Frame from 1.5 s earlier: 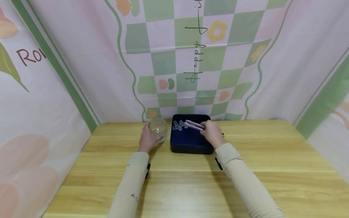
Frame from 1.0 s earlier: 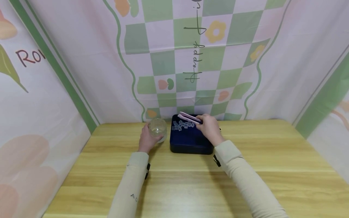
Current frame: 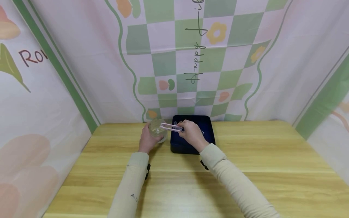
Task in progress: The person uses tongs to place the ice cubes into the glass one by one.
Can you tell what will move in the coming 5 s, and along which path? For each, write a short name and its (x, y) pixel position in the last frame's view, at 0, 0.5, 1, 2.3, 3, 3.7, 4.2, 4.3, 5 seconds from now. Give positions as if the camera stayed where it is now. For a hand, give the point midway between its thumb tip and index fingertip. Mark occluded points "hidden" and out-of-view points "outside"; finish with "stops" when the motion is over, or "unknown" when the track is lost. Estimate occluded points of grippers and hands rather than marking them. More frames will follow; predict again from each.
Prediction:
pink tongs: (174, 128) (175, 127) (181, 123) (188, 132) (189, 132) (190, 132) (192, 130) (192, 129) (192, 121)
clear ice cube: hidden hidden hidden (179, 129) (180, 130) (181, 130) (181, 128) (181, 126) (180, 116)
right hand: (185, 129) (185, 129) (191, 125) (199, 134) (200, 134) (201, 135) (203, 133) (203, 132) (204, 124)

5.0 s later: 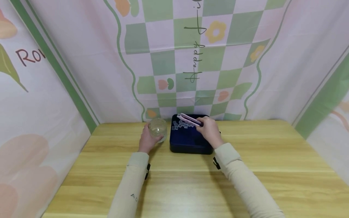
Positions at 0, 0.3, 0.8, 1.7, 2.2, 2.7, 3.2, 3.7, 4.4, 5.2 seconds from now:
pink tongs: (191, 121) (186, 120) (175, 125) (177, 124) (191, 124) (195, 128) stops
clear ice cube: (179, 116) (173, 115) (161, 121) hidden hidden hidden hidden hidden hidden hidden
right hand: (204, 124) (198, 122) (187, 127) (188, 126) (202, 126) (206, 130) (205, 130) stops

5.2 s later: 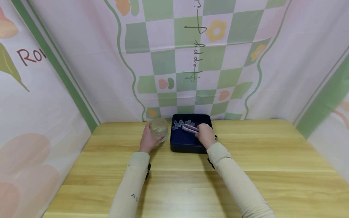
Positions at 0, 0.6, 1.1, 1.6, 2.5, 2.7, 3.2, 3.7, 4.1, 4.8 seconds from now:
pink tongs: (193, 129) (193, 129) (193, 130) (194, 129) (193, 121) (189, 121) (175, 126) (174, 128) (176, 127) (195, 122)
clear ice cube: (184, 127) (184, 127) (183, 127) (184, 127) (180, 115) (175, 116) (162, 122) (161, 125) hidden hidden
right hand: (204, 131) (204, 131) (203, 131) (205, 131) (205, 124) (200, 124) (187, 129) (185, 131) (188, 128) (206, 124)

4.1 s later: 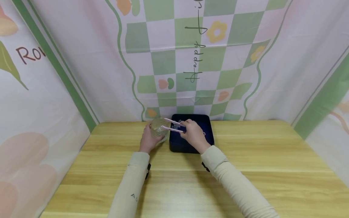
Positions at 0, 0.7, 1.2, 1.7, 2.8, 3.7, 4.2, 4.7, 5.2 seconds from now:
pink tongs: (176, 127) (195, 122) (198, 127) (198, 127) (197, 130) (197, 127) (195, 122) (183, 121) (174, 126)
clear ice cube: hidden hidden (192, 124) (192, 124) (189, 127) (188, 124) (184, 117) (171, 116) (162, 122)
right hand: (188, 128) (205, 124) (210, 131) (210, 131) (208, 134) (208, 131) (205, 125) (194, 124) (186, 128)

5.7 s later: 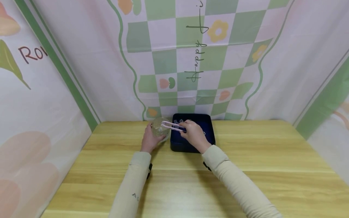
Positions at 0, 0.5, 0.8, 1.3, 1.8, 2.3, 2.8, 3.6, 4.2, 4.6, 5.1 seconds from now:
pink tongs: (175, 127) (176, 126) (182, 123) (192, 123) (196, 127) (196, 127) (195, 127) (196, 128) (196, 126) (197, 123) (194, 120)
clear ice cube: hidden hidden hidden hidden (188, 124) (188, 124) (188, 124) (188, 125) (188, 122) (188, 119) (183, 115)
right hand: (187, 129) (188, 127) (193, 124) (203, 125) (207, 129) (207, 131) (207, 132) (207, 133) (208, 131) (209, 126) (205, 124)

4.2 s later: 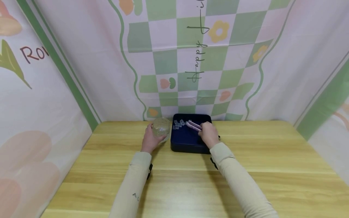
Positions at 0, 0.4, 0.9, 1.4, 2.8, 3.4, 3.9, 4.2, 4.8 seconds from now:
pink tongs: (196, 127) (198, 123) (194, 120) (181, 122) (174, 127) (180, 122) (191, 119) (195, 121) (195, 124)
clear ice cube: (188, 122) (189, 119) (183, 115) (169, 117) hidden hidden hidden hidden hidden
right hand: (208, 132) (209, 126) (205, 124) (192, 125) (186, 130) (191, 124) (201, 120) (205, 124) (206, 127)

